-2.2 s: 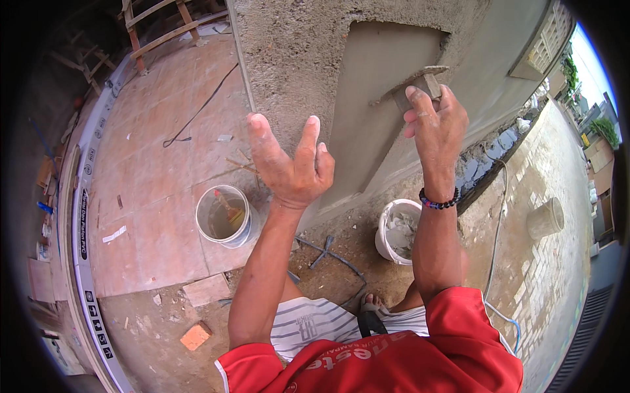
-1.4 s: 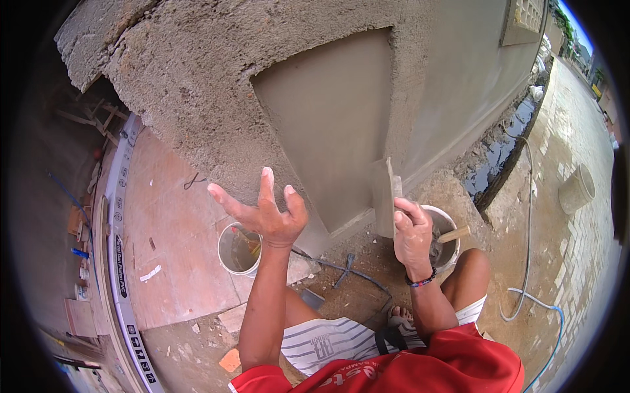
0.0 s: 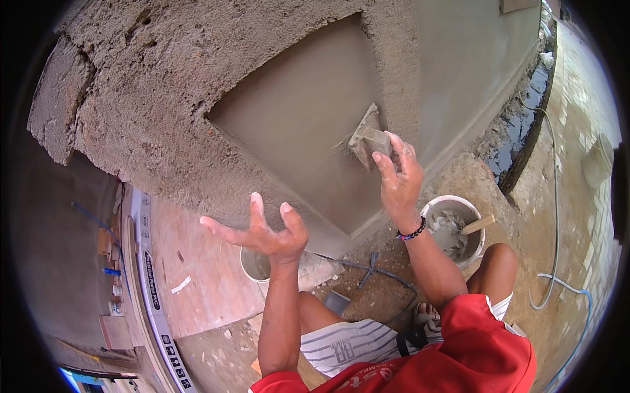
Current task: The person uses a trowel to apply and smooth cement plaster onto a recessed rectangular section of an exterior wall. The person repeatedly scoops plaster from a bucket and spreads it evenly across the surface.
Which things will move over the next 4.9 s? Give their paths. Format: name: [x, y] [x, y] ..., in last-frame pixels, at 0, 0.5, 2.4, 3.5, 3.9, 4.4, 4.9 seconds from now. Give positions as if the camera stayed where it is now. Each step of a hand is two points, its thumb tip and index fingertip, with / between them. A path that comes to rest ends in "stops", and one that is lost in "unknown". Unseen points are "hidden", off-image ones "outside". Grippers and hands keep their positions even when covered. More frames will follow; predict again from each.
small rectangular plastering trowel: [368, 139] [358, 166] [365, 233] [351, 205] [327, 163] [362, 217] [342, 169]
left hand: [282, 205]/[252, 193] [284, 216]/[249, 199] [285, 218]/[245, 198] stops
right hand: [375, 157]/[384, 139] [380, 176]/[370, 156] [379, 233]/[370, 217] [371, 216]/[352, 213] [358, 174]/[332, 168] [380, 228]/[362, 226] [367, 176]/[343, 173]

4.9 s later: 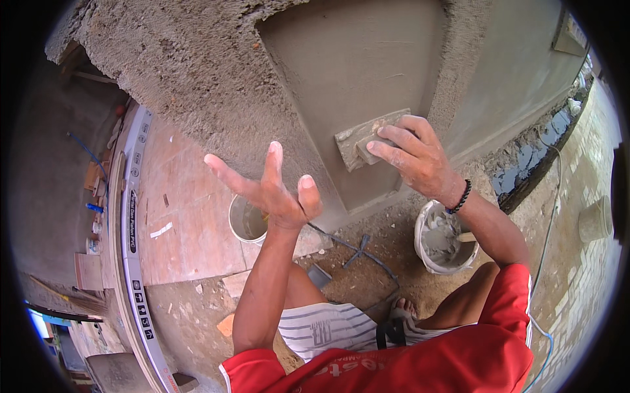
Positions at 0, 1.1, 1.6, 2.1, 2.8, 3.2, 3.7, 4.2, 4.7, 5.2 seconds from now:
small rectangular plastering trowel: [370, 140] [371, 198] [393, 199] [375, 152] [374, 166] [398, 134] [397, 118] [373, 207] [386, 201] [371, 175]
right hand: [393, 155]/[373, 144] [385, 213]/[371, 206] [407, 199]/[393, 183] [389, 171]/[378, 163] [390, 183]/[375, 175] [419, 146]/[415, 124] [411, 137]/[415, 115] [387, 213]/[375, 202] [395, 206]/[392, 200] [375, 177]/[382, 178]

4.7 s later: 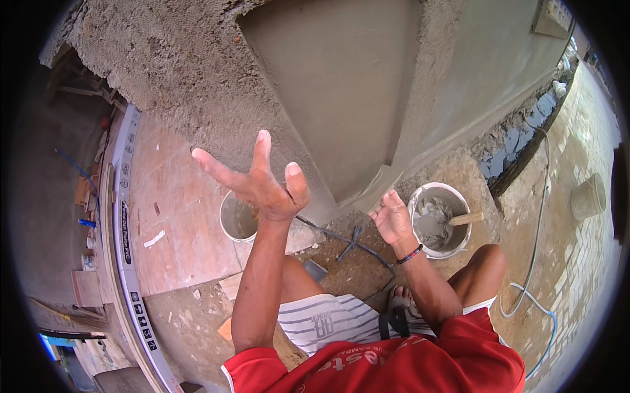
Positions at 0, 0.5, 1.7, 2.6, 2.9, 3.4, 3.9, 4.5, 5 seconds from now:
small rectangular plastering trowel: [376, 190] [359, 164] [378, 84] [361, 178] [361, 114] [406, 153] [364, 190] [357, 118] [368, 146]
right hand: [385, 193]/[382, 188] [364, 166]/[370, 167] [391, 86]/[390, 84] [366, 179]/[366, 178] [371, 119]/[369, 115] [413, 165]/[412, 147] [366, 193]/[366, 190] [367, 125]/[366, 118] [386, 159]/[367, 149]

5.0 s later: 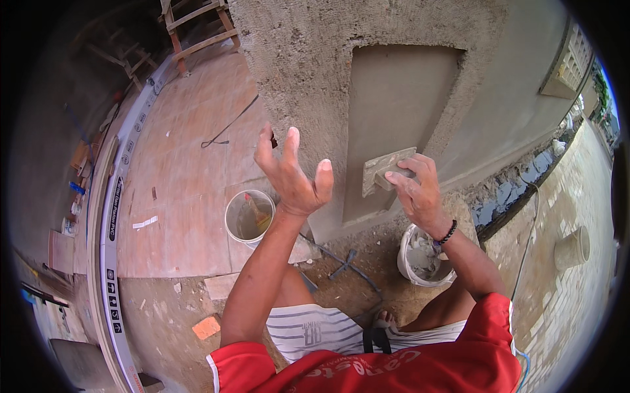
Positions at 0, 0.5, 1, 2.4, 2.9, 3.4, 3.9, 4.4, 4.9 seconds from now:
small rectangular plastering trowel: [388, 172] [370, 186] [370, 156] [379, 163] [367, 243] [367, 213] [431, 149] [368, 236] [356, 223]
left hand: [322, 163]/[285, 130] [322, 166]/[282, 133] [317, 164]/[277, 132] [313, 163]/[271, 131] [308, 165]/[263, 133] [313, 164]/[273, 131] [314, 161]/[279, 129] [311, 163]/[270, 130] [307, 165]/[265, 132]
right hand: [399, 185]/[388, 174] [382, 204]/[364, 194] [384, 175]/[364, 161] [391, 178]/[375, 169] [371, 242]/[369, 233] [371, 215]/[372, 215] [438, 158]/[440, 146] [373, 235]/[373, 233] [358, 225]/[360, 223]

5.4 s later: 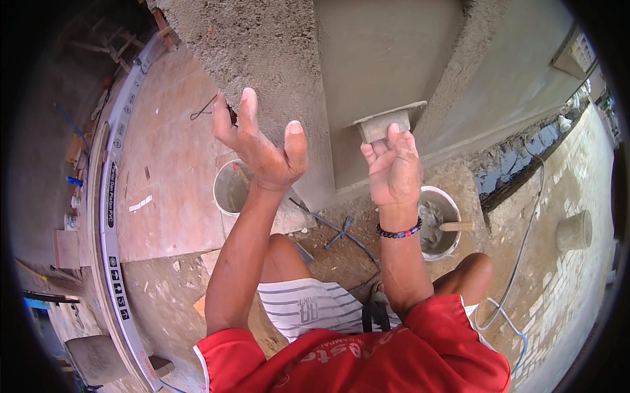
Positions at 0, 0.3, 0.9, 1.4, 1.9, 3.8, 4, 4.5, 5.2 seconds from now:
small rectangular plastering trowel: [385, 121] [425, 155] [367, 184] [410, 116] [460, 192] [457, 194] stops
right hand: [394, 127]/[394, 121] [434, 162]/[434, 147] [371, 184]/[373, 182] [421, 118]/[420, 110] [473, 198]/[470, 183] [467, 199]/[465, 188] [466, 199]/[462, 185] stops

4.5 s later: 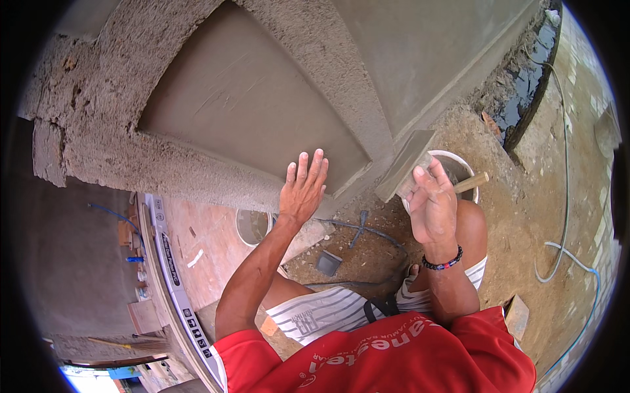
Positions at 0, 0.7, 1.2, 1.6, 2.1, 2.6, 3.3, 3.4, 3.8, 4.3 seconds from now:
small rectangular plastering trowel: [408, 167] [406, 167] [403, 167] [401, 168] [402, 167] [403, 166] [399, 166] [394, 168] [349, 176] [335, 155]
left hand: [322, 187]/[322, 162] [322, 186]/[325, 159] [323, 186]/[324, 160] [322, 187]/[322, 167] [321, 193]/[333, 170] [315, 193]/[330, 172] [316, 235]/[323, 222] [307, 238]/[309, 225] [322, 281]/[321, 258] [334, 275]/[332, 254]
right hand: [420, 169]/[417, 151] [418, 168]/[415, 151] [416, 168]/[412, 152] [413, 168]/[411, 152] [413, 168]/[410, 153] [416, 167]/[412, 151] [410, 167]/[407, 153] [404, 167]/[402, 154] [359, 175]/[355, 165] [338, 154]/[343, 149]

